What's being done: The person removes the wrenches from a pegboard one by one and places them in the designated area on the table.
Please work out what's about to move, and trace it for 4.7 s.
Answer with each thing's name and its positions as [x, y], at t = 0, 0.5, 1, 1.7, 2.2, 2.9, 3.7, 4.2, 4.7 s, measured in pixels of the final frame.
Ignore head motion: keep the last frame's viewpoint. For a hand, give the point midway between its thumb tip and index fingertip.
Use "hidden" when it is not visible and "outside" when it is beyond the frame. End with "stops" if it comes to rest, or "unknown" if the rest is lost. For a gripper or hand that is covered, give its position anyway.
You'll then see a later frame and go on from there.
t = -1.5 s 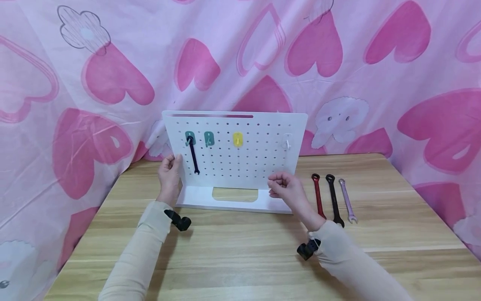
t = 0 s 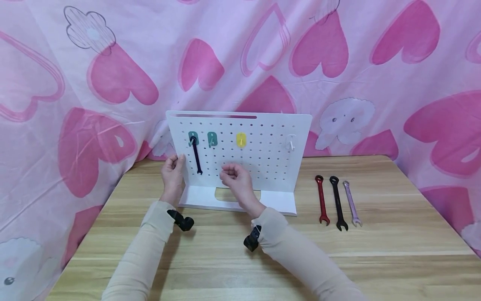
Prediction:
right hand: [221, 171] [212, 168] [204, 164] [199, 162] [197, 162] stops

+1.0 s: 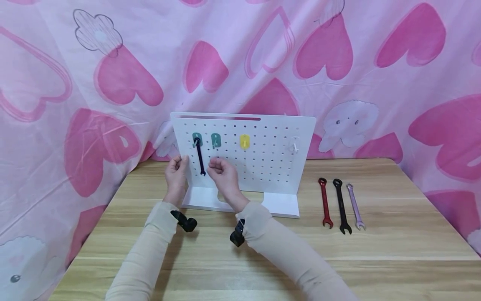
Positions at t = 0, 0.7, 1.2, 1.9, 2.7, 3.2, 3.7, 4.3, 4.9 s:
right hand: [208, 165] [203, 163] [201, 163] [198, 164] [197, 165] [197, 165] [198, 166] [198, 168] [198, 171]

